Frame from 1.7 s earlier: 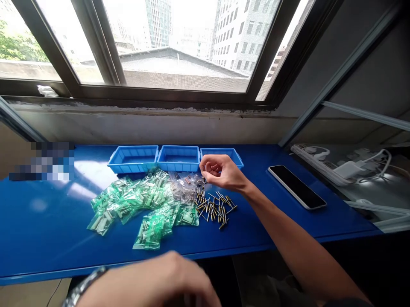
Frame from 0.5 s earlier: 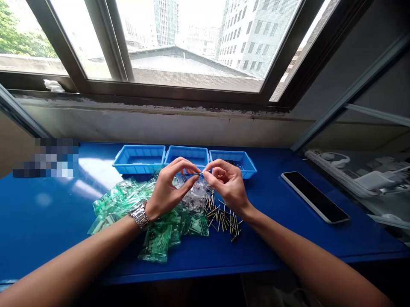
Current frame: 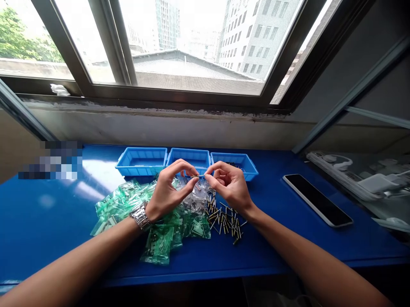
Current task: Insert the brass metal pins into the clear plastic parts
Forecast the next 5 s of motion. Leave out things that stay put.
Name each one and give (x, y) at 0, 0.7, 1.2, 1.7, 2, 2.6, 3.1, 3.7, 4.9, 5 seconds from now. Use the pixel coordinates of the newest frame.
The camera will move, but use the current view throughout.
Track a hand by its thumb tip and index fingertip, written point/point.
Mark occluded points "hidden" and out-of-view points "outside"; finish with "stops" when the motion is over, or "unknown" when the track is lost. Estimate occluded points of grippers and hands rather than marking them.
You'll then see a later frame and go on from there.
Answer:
left hand: (199, 178)/(198, 176) (198, 178)/(197, 176) (201, 182)/(199, 181) (203, 187)/(202, 186) (201, 183)/(201, 182) (199, 180)/(198, 179) (204, 184)/(202, 183) (200, 182)/(200, 180) stops
right hand: (204, 179)/(207, 177) (203, 182)/(205, 181) (199, 189)/(200, 189) (205, 186)/(206, 185) (206, 183)/(207, 183) (200, 187)/(201, 185) (204, 185)/(205, 183) (197, 188)/(199, 186) (203, 183)/(205, 182) (201, 186)/(202, 184)

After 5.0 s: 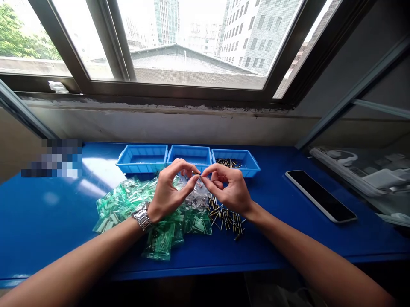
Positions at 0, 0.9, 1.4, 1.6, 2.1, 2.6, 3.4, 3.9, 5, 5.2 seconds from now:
brass metal pin: (199, 176) (202, 178) (199, 175) (199, 175) (202, 178) (218, 160) hidden hidden hidden hidden
brass metal pin: hidden hidden hidden hidden hidden hidden (242, 200) (238, 195) (204, 177) (205, 180)
right hand: (201, 182)/(203, 180) (204, 181)/(205, 179) (199, 184)/(200, 183) (201, 181)/(202, 180) (205, 180)/(205, 178) (220, 162)/(221, 164) (237, 185)/(239, 186) (245, 198)/(247, 199) (208, 180)/(209, 180) (207, 181)/(209, 180)

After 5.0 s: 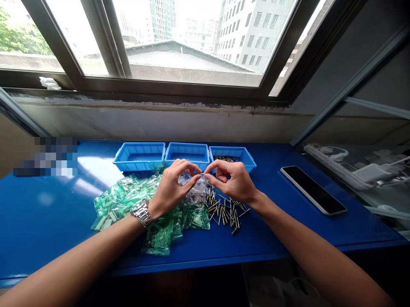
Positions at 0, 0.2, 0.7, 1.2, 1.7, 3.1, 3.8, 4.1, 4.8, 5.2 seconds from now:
left hand: (203, 176)/(202, 174) (203, 178)/(202, 176) (202, 177)/(201, 174) (203, 175)/(201, 174) (202, 175)/(201, 175) (201, 175)/(200, 174) (206, 180)/(204, 180) (202, 175)/(200, 175) (197, 170)/(200, 168) (198, 172)/(201, 169)
right hand: (206, 176)/(207, 176) (205, 177)/(206, 176) (202, 181)/(202, 180) (206, 176)/(206, 175) (206, 176)/(207, 176) (201, 180)/(201, 179) (206, 178)/(205, 178) (204, 178)/(204, 178) (223, 167)/(229, 172) (221, 195)/(227, 197)

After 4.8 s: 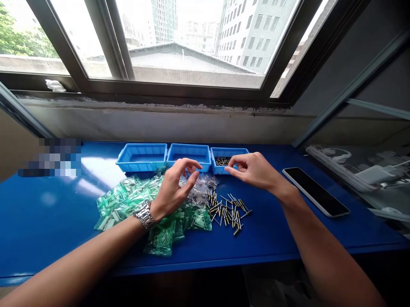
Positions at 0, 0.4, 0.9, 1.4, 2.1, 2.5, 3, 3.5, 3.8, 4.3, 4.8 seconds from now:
brass metal pin: hidden hidden (220, 202) (214, 177) (207, 179) (204, 176) (206, 175) (204, 176) (202, 175) (205, 179) (202, 174)
left hand: (199, 171)/(201, 169) (200, 173)/(203, 170) (199, 171)/(203, 171) (204, 177)/(206, 177) (205, 180)/(204, 179) (205, 179)/(205, 178) (206, 178)/(205, 177) (205, 177)/(203, 176) (205, 178)/(203, 178) (208, 182)/(206, 181) (205, 177)/(203, 175)
right hand: (225, 169)/(231, 173) (223, 196)/(228, 198) (225, 198)/(227, 201) (218, 179)/(220, 181) (211, 182)/(212, 180) (205, 185)/(207, 183) (208, 179)/(210, 178) (207, 180)/(209, 180) (203, 184)/(204, 182) (208, 181)/(209, 181) (204, 182)/(205, 181)

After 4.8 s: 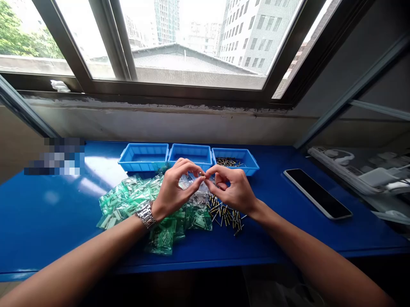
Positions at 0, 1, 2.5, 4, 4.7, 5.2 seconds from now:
brass metal pin: (203, 175) (206, 176) (203, 175) (233, 157) hidden hidden
right hand: (206, 182)/(207, 181) (209, 178)/(211, 179) (205, 182)/(206, 182) (235, 159)/(239, 162) (232, 201)/(231, 194) (228, 192)/(236, 191)

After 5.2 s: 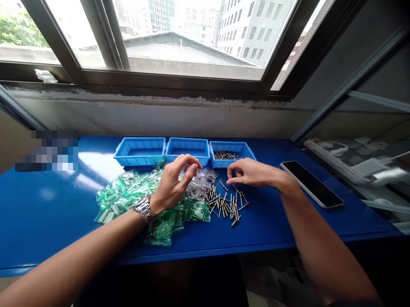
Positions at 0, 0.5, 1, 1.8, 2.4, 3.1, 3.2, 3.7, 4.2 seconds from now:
brass metal pin: hidden (233, 188) (232, 187) (209, 170) (205, 174) (205, 169) stops
left hand: (198, 165)/(202, 170) (198, 166)/(202, 171) (198, 167)/(203, 172) (206, 173)/(205, 167) (205, 175)/(205, 173) (204, 171)/(203, 170) (206, 173)/(204, 172) (203, 170)/(202, 169) (204, 170)/(203, 169)
right hand: (226, 184)/(233, 183) (232, 187)/(234, 187) (236, 184)/(238, 182) (214, 175)/(216, 176) (208, 178)/(208, 176) (209, 171)/(209, 172) stops

